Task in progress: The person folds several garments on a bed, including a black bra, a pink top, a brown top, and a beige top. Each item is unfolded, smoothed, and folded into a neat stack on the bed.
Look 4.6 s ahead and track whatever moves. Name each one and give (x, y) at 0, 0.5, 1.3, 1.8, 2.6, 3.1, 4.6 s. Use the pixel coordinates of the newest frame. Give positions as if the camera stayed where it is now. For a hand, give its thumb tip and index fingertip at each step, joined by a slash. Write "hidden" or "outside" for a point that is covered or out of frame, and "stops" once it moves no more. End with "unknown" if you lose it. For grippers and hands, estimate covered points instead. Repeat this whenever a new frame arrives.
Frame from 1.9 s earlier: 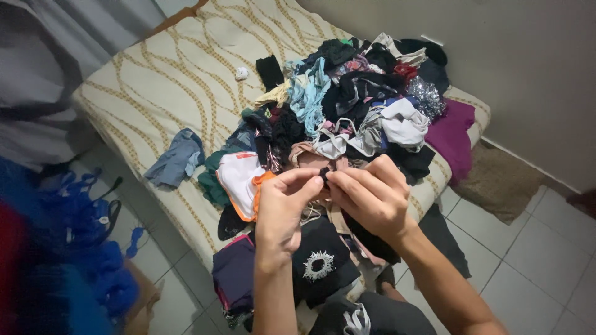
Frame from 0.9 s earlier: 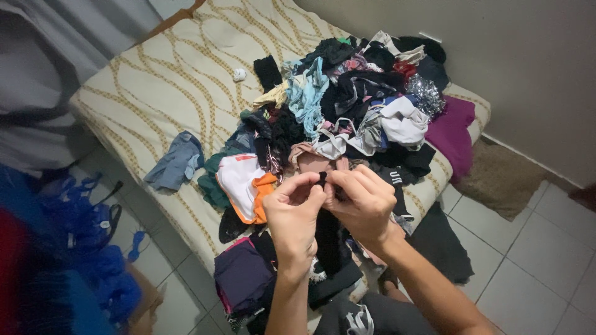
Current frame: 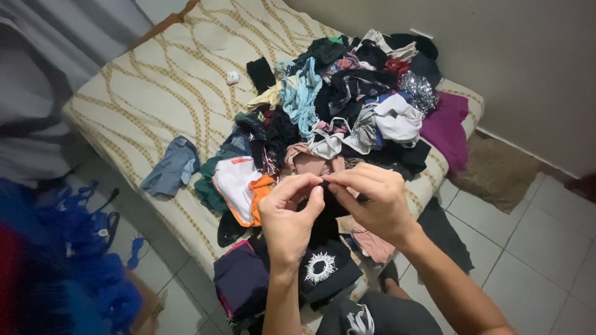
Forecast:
black velvet bra top with thin straps: (326, 216) (335, 216) (331, 228) (324, 191) (340, 228) (328, 223) (335, 227)
left hand: (323, 189)/(323, 180) (320, 184)/(314, 190) (319, 195)/(323, 186) (327, 184)/(328, 188) (328, 194)/(328, 194) (329, 189)/(327, 187) (320, 198)/(328, 200)
right hand: (332, 181)/(328, 181) (333, 176)/(338, 184) (330, 197)/(330, 196) (330, 184)/(331, 185) (328, 197)/(331, 195) (323, 194)/(327, 194) (335, 198)/(332, 199)

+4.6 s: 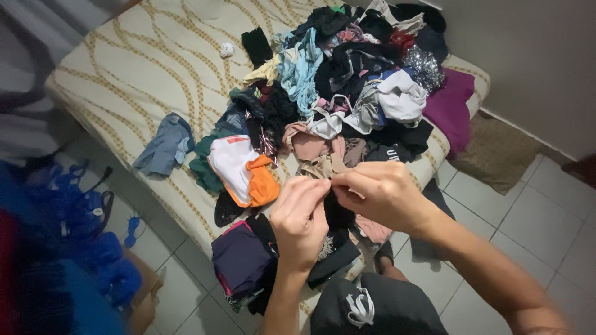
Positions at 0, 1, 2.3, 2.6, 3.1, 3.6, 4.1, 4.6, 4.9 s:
black velvet bra top with thin straps: (337, 214) (332, 202) (341, 203) (330, 207) (333, 213) (335, 196) (322, 213) (342, 209) (335, 212)
left hand: (321, 183)/(330, 185) (319, 170)/(321, 171) (347, 155)/(339, 147) (342, 159)/(341, 153) (336, 175)/(339, 160) (330, 171)/(335, 157) (327, 174)/(333, 166) (337, 175)/(336, 174) (328, 173)/(330, 169)
right hand: (337, 182)/(334, 184) (327, 166)/(327, 165) (339, 152)/(343, 150) (341, 160)/(340, 163) (334, 167)/(334, 165) (336, 158)/(330, 158) (335, 171)/(333, 167) (343, 162)/(344, 169) (336, 162)/(331, 156)

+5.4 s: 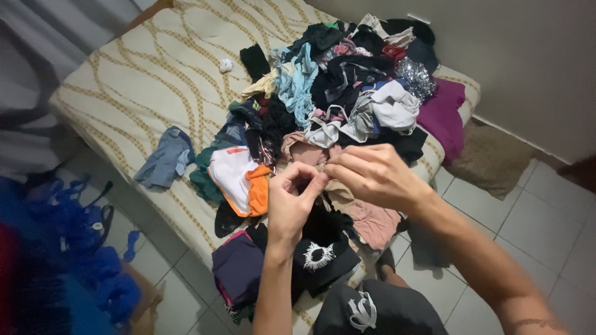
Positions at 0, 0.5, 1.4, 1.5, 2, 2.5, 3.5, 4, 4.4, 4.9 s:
black velvet bra top with thin straps: (322, 223) (324, 219) (325, 219) (324, 223) (327, 223) (326, 222) (323, 225) (328, 232) (317, 203) (316, 212)
left hand: (327, 174)/(323, 177) (333, 177)/(325, 177) (321, 175)/(324, 177) (322, 178)/(323, 180) (326, 187)/(327, 185) (324, 182)/(325, 180) (328, 185)/(326, 189) (330, 195)/(327, 197) (313, 166)/(316, 165) (306, 146)/(320, 142)
right hand: (331, 169)/(329, 172) (332, 173)/(325, 177) (319, 178)/(314, 174) (326, 171)/(320, 178) (332, 168)/(331, 173) (323, 176)/(311, 181) (327, 184)/(329, 183) (382, 116)/(374, 124) (330, 159)/(320, 138) (300, 170)/(300, 172)

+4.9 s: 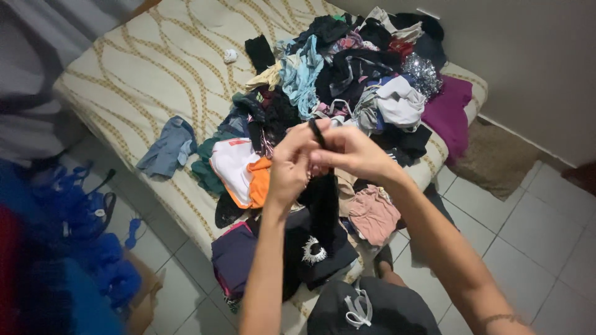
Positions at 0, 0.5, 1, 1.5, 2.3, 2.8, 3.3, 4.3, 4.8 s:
black velvet bra top with thin straps: (322, 203) (333, 172) (342, 175) (366, 159) (286, 168) (291, 172) (276, 158) (283, 142) (298, 188)
left hand: (314, 136)/(328, 133) (314, 194)/(313, 175) (307, 207)/(315, 189) (250, 198)/(252, 186) (187, 107)/(223, 100) (210, 123)/(209, 105) (204, 106)/(169, 75) (183, 116)/(189, 123) (299, 95)/(307, 91)
right hand: (307, 160)/(307, 162) (336, 98)/(338, 79) outside/(406, 17) outside/(464, 8) (401, 80)/(398, 62) (401, 81)/(386, 37) (362, 111)/(357, 98) (404, 25)/(388, 38) (289, 98)/(283, 94)

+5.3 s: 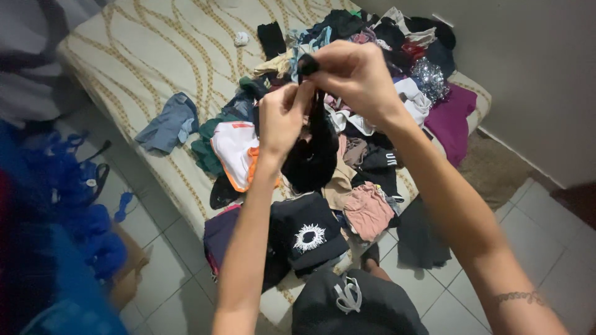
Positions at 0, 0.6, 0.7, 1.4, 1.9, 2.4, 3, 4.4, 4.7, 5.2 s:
black velvet bra top with thin straps: (312, 156) (280, 127) (270, 127) (273, 136) (289, 148) (288, 194) (310, 235) (295, 234) (280, 225) (298, 228)
left hand: (310, 82)/(301, 110) (160, 60)/(165, 56) (138, 57)/(145, 50) (171, 62)/(157, 41) (183, 94)/(184, 96) (260, 252)/(251, 250) (285, 278)/(282, 272) (289, 248)/(285, 237) (270, 236)/(281, 229) (283, 227)/(281, 230)
right hand: (307, 78)/(301, 63) (395, 26)/(381, 20) (398, 28)/(379, 35) (355, 10)/(344, 24) (325, 50)/(318, 32) (359, 189)/(354, 191) (341, 230)/(341, 226) (301, 217)/(301, 212) (317, 227)/(309, 227) (314, 216)/(303, 219)

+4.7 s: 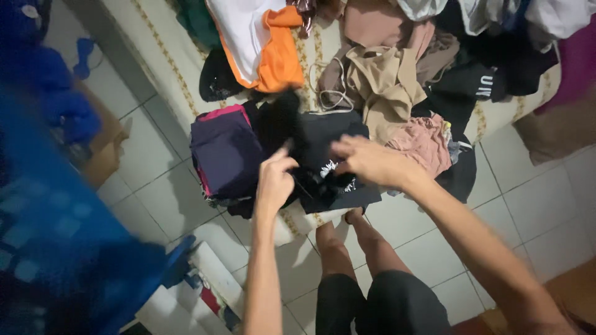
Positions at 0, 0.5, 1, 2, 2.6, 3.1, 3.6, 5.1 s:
black velvet bra top with thin straps: (293, 144) (319, 158) (334, 101) (340, 154) stops
left hand: (282, 172)/(299, 166) (308, 182)/(303, 182) (307, 140)/(303, 135) unknown
right hand: (353, 176)/(342, 173) (353, 162)/(335, 162) (360, 126)/(361, 128) (378, 134)/(370, 133) (379, 110)/(372, 108) (407, 79)/(400, 75) outside unknown

